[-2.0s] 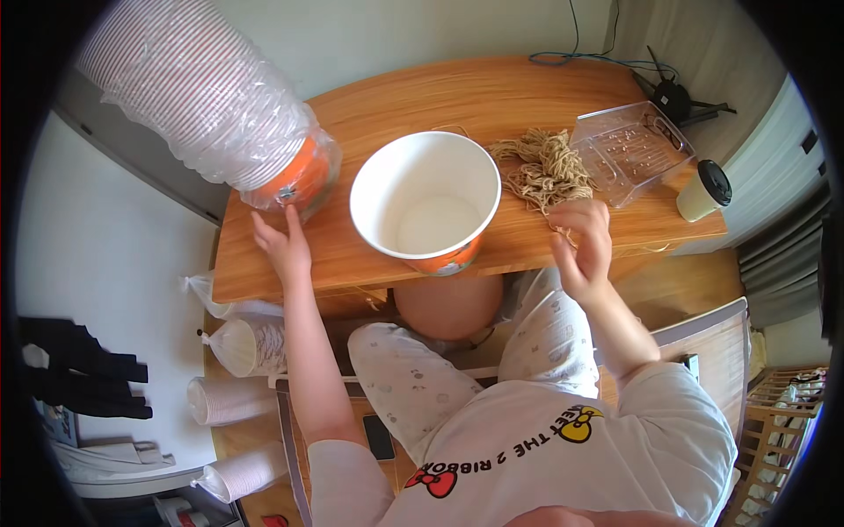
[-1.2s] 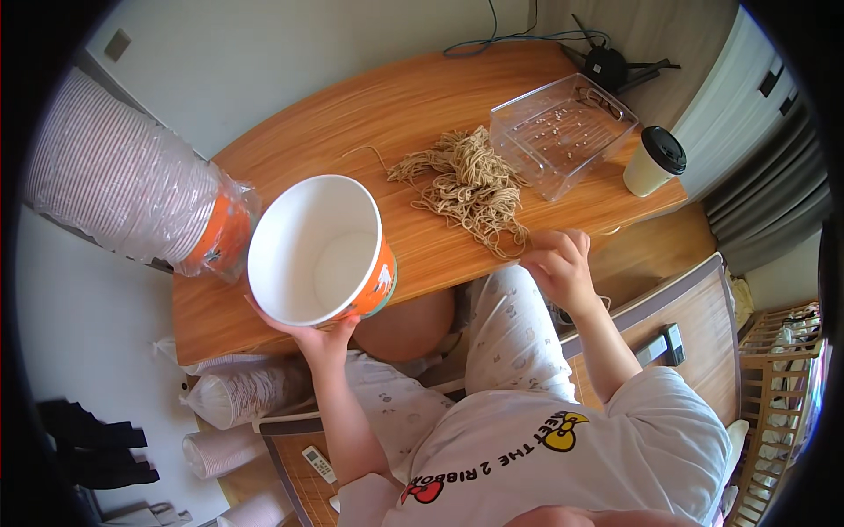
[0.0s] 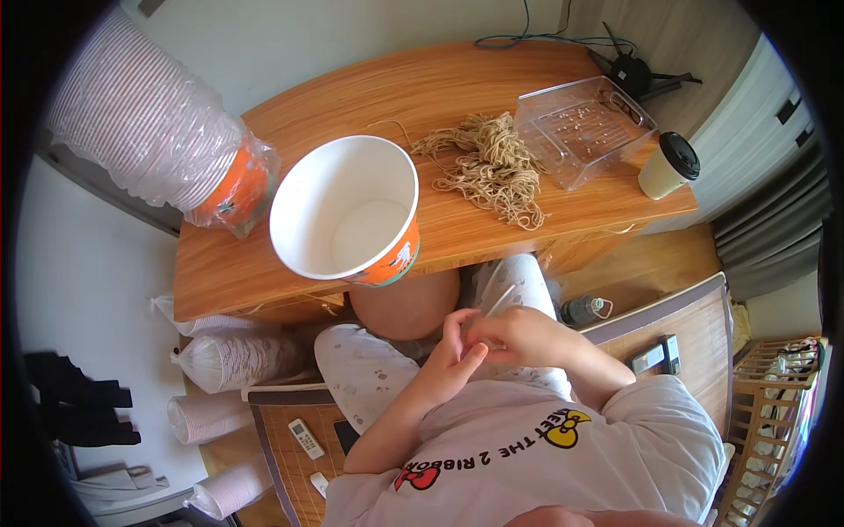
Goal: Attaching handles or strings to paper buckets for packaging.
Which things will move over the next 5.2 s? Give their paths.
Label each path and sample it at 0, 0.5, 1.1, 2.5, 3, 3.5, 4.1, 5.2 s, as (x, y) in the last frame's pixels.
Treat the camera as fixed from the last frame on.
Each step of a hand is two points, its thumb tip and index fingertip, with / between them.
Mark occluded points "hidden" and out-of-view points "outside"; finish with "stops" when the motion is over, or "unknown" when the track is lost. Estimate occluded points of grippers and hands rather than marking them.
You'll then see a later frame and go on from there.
single piece of twine: (498, 303) (496, 305) (453, 346) (422, 347) (386, 287) (370, 283) hidden (376, 284)
left hand: (484, 343)/(476, 315) (449, 354)/(447, 348) (446, 345)/(450, 357) (422, 343)/(426, 347) (380, 296)/(387, 305) (370, 287)/(370, 305) (368, 277)/(372, 280) (375, 299)/(382, 283)
right hand: (482, 352)/(479, 342) (479, 352)/(480, 349) (466, 347)/(462, 342) (411, 343)/(429, 327) (402, 253)/(387, 240) (391, 267)/(375, 259) (388, 283)/(338, 266) (395, 324)/(402, 295)

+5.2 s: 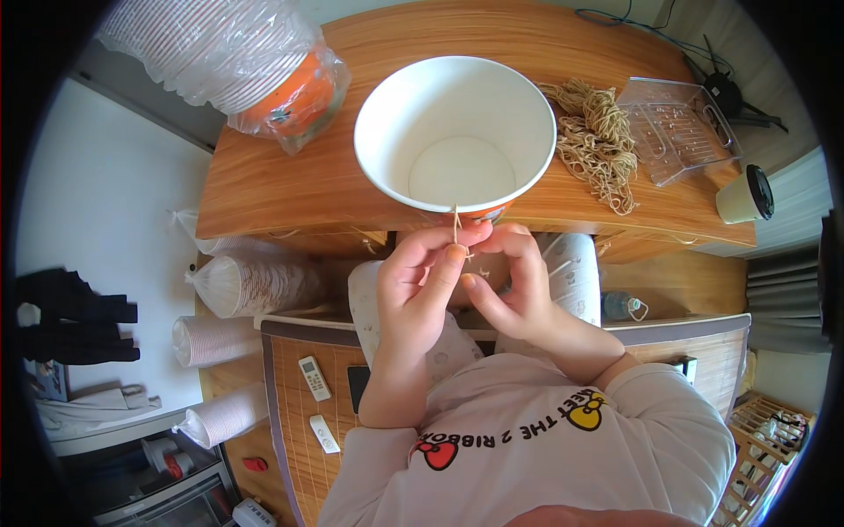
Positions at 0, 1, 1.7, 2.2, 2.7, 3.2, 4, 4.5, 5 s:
single piece of twine: (456, 231) (461, 237) (460, 243) (445, 240) (440, 242) (440, 236) (445, 229) stops
left hand: (456, 248)/(468, 231) (460, 260)/(451, 243) (464, 281)/(459, 243) (450, 266)/(441, 249) (437, 258)/(424, 253) stops
right hand: (463, 279)/(482, 249) (469, 294)/(471, 283) (471, 280)/(473, 266) (457, 267)/(466, 249) (448, 274)/(449, 254) (447, 273)/(436, 252) (443, 269)/(441, 252) (447, 264)/(480, 281) (444, 258)/(471, 263)

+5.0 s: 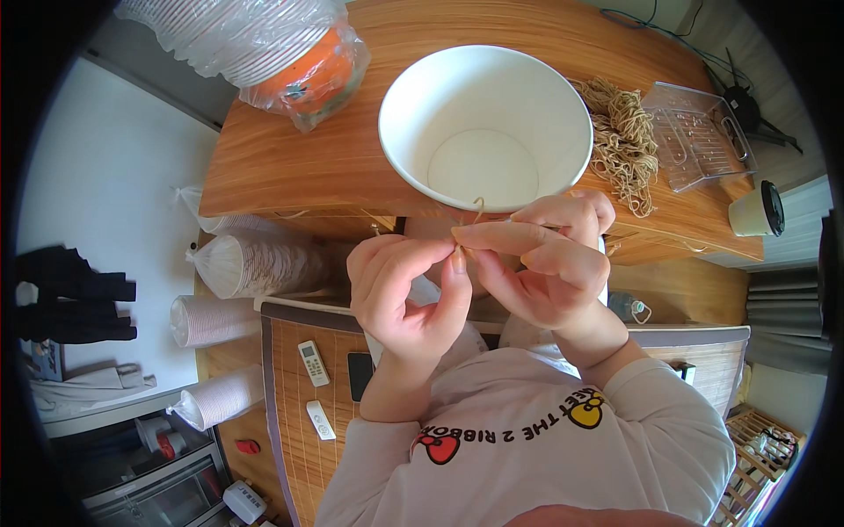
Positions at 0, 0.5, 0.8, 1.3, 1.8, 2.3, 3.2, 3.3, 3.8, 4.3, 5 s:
single piece of twine: (477, 216) (476, 214) (476, 216) (477, 217) hidden hidden (496, 227) (491, 232) (488, 233) (482, 228) (481, 231)
left hand: (455, 251)/(448, 246) (455, 255)/(446, 249) (454, 256)/(451, 252) (459, 249)/(452, 248) (490, 244)/(479, 244) (510, 222)/(496, 225) (488, 239)/(480, 236) (483, 244)/(477, 238) (478, 243)/(480, 227) stops
right hand: (468, 248)/(499, 255) (471, 248)/(501, 245) (471, 247)/(504, 247) (492, 242)/(536, 248) (496, 242)/(550, 238) (546, 195)/(587, 189) (524, 238)/(566, 226) (519, 241)/(559, 226) (504, 243)/(534, 224) (491, 240)/(520, 233) (495, 238)/(523, 234)

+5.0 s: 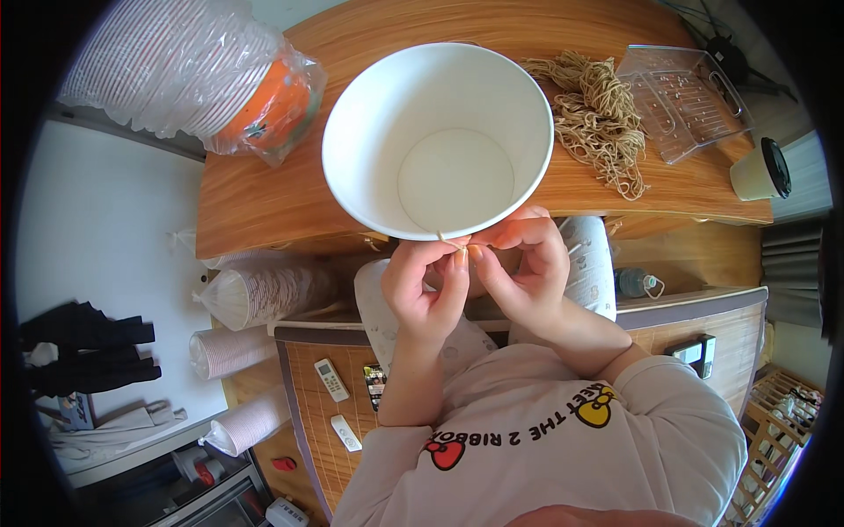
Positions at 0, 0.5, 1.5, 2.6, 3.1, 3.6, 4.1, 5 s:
orange paper bucket with white inside: (439, 144) (439, 144) (439, 144) (439, 144) (421, 150) (463, 201) (487, 303) (503, 296)
single piece of twine: (456, 245) (459, 243) (451, 264) (459, 276) (448, 244) (482, 325) (507, 412) (512, 411)
left hand: (458, 251)/(453, 244) (451, 248)/(449, 239) (446, 272)/(462, 273) (414, 251)/(419, 248) (488, 218)/(339, 183) (482, 240)/(364, 199) (459, 335)/(367, 316) (468, 325)/(422, 279)
right hand: (472, 250)/(499, 243) (471, 253)/(496, 237) (475, 291)/(495, 265) (479, 323)/(479, 321) outside/(483, 526) (524, 499)/(532, 480) (565, 192)/(546, 152) (548, 183)/(545, 168)

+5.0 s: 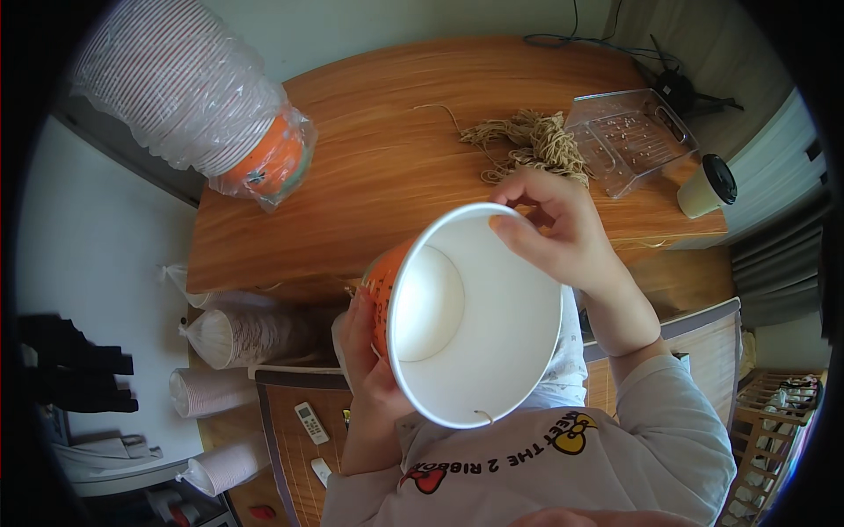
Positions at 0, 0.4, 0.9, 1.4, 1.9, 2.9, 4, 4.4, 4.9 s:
orange paper bucket with white inside: (467, 314) (490, 264) (444, 249) (381, 249) (369, 260) hidden hidden hidden hidden
single piece of twine: (484, 416) (504, 370) (448, 353) (409, 339) (395, 353) hidden hidden hidden hidden
tangled pile of twine: (534, 142) (534, 142) (534, 142) (534, 142) (534, 142) (533, 154) (507, 125) stops
left hand: (440, 346)/(400, 302) (480, 320)/(407, 258) (469, 324)/(342, 267) (420, 326)/(289, 279) (410, 342)/(311, 287) unknown
right hand: (499, 221)/(496, 210) (531, 151)/(503, 168) (622, 112)/(610, 100) (577, 219)/(570, 207) (568, 222)/(570, 210) (559, 155)/(540, 142) (545, 84)/(528, 52) (581, 206)/(564, 190) (565, 251)/(559, 229)

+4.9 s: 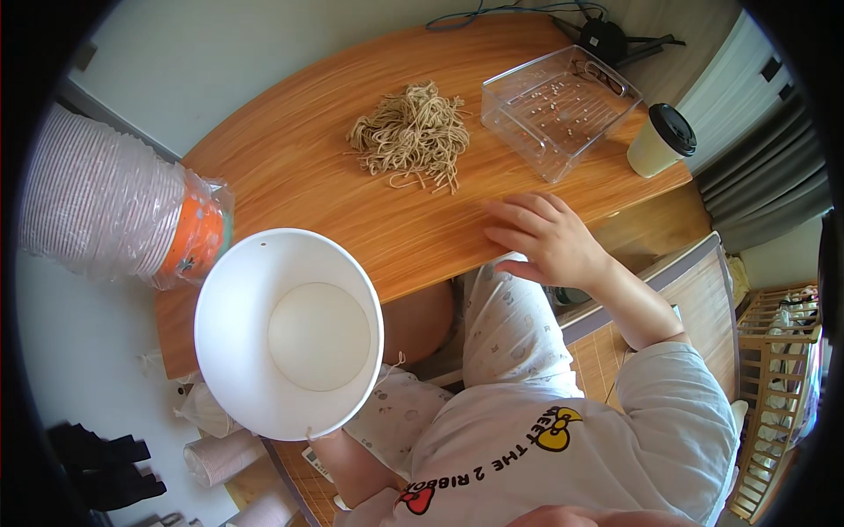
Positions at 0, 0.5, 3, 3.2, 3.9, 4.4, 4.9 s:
orange paper bucket with white inside: hidden hidden outside outside (270, 407) (350, 458) (332, 301)
single piece of twine: hidden hidden outside outside (461, 442) (280, 465) (342, 214)
right hand: (509, 254)/(497, 234) (535, 209)/(536, 203) (636, 503)/(633, 507) (461, 474)/(432, 458) (640, 373)/(634, 377) (447, 301)/(435, 322) (457, 376)/(450, 378)

